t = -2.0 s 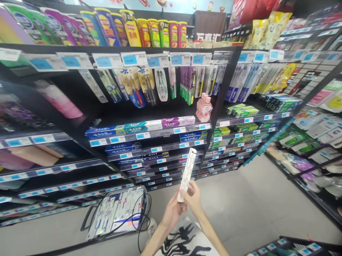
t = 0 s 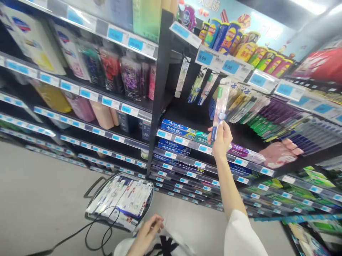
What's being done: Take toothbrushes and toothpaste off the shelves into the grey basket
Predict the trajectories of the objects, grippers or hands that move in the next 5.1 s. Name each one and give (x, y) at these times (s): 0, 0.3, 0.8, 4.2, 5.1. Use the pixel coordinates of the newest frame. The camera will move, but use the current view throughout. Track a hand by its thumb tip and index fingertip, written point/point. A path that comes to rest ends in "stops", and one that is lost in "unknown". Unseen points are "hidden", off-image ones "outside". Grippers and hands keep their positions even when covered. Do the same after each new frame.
toothbrush pack with green and blue label: (220, 112) (219, 105) (215, 97) (206, 93) (206, 93)
left hand: (162, 219)/(163, 224) (155, 211)/(156, 215) (146, 208)/(147, 213) unknown
right hand: (222, 125)/(218, 121) (219, 116)/(216, 113) (213, 103)/(209, 108) (183, 240)/(181, 238) (230, 242)/(226, 230)

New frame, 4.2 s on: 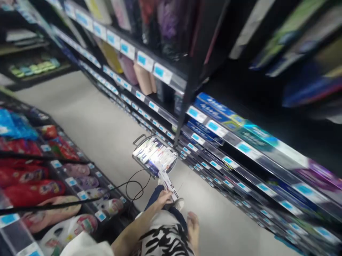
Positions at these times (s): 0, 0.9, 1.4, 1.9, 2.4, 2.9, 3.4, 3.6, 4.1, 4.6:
white toothpaste box with purple and red label: hidden (223, 234) (227, 255) (229, 255) outside outside outside outside (201, 244) (185, 236)
right hand: (188, 218)/(187, 214) outside/(236, 245) outside outside outside outside outside outside (215, 240)/(211, 236) (194, 245)/(195, 243)

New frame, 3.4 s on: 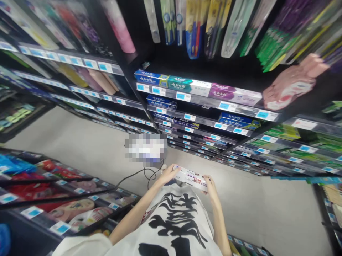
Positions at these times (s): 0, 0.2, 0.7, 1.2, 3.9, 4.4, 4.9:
white toothpaste box with purple and red label: (190, 178) (192, 182) (180, 175) (165, 171) (184, 155) (189, 158) (189, 161)
left hand: (180, 168)/(179, 170) (180, 172)/(178, 176) (169, 167)/(167, 170) (154, 160)/(155, 164) unknown
right hand: (204, 175)/(202, 177) (205, 176)/(204, 181) (191, 170)/(192, 172) (170, 171)/(174, 173) (192, 159)/(190, 160) (196, 161)/(194, 160) (190, 163)/(192, 164)

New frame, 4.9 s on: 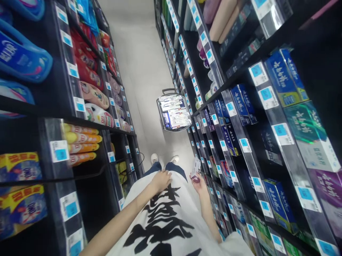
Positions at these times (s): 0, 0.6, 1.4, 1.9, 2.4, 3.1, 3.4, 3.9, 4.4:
white toothpaste box with purple and red label: (196, 169) (200, 157) (204, 147) (210, 144) (212, 142) (209, 138) (209, 137) (209, 125) (206, 122)
left hand: (172, 181)/(171, 178) (154, 184)/(152, 176) (159, 181)/(156, 173) (158, 167)/(154, 168) (157, 164)/(154, 166) stops

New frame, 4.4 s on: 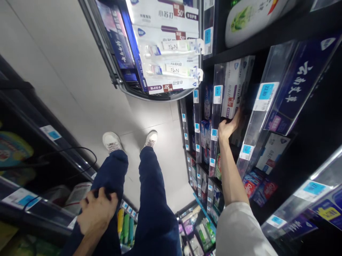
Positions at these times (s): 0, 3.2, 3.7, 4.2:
left hand: (112, 190)/(104, 193) (119, 182)/(111, 184) (116, 183)/(109, 184) (115, 186)/(107, 186)
right hand: (226, 122)/(237, 109) (243, 141)/(226, 142) (237, 137)/(234, 137) (227, 139)/(238, 135)

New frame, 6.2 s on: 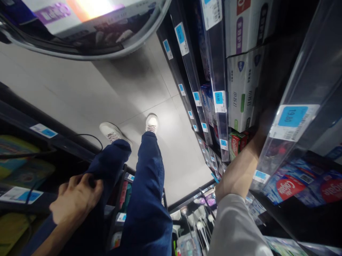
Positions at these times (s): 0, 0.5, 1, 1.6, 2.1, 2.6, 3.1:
white toothbrush pack with flower print: outside outside outside outside (71, 51) hidden hidden
left hand: (97, 180)/(95, 177) (94, 186)/(99, 187) (91, 182)/(91, 181) (87, 188)/(87, 182) (87, 197)/(88, 188) unknown

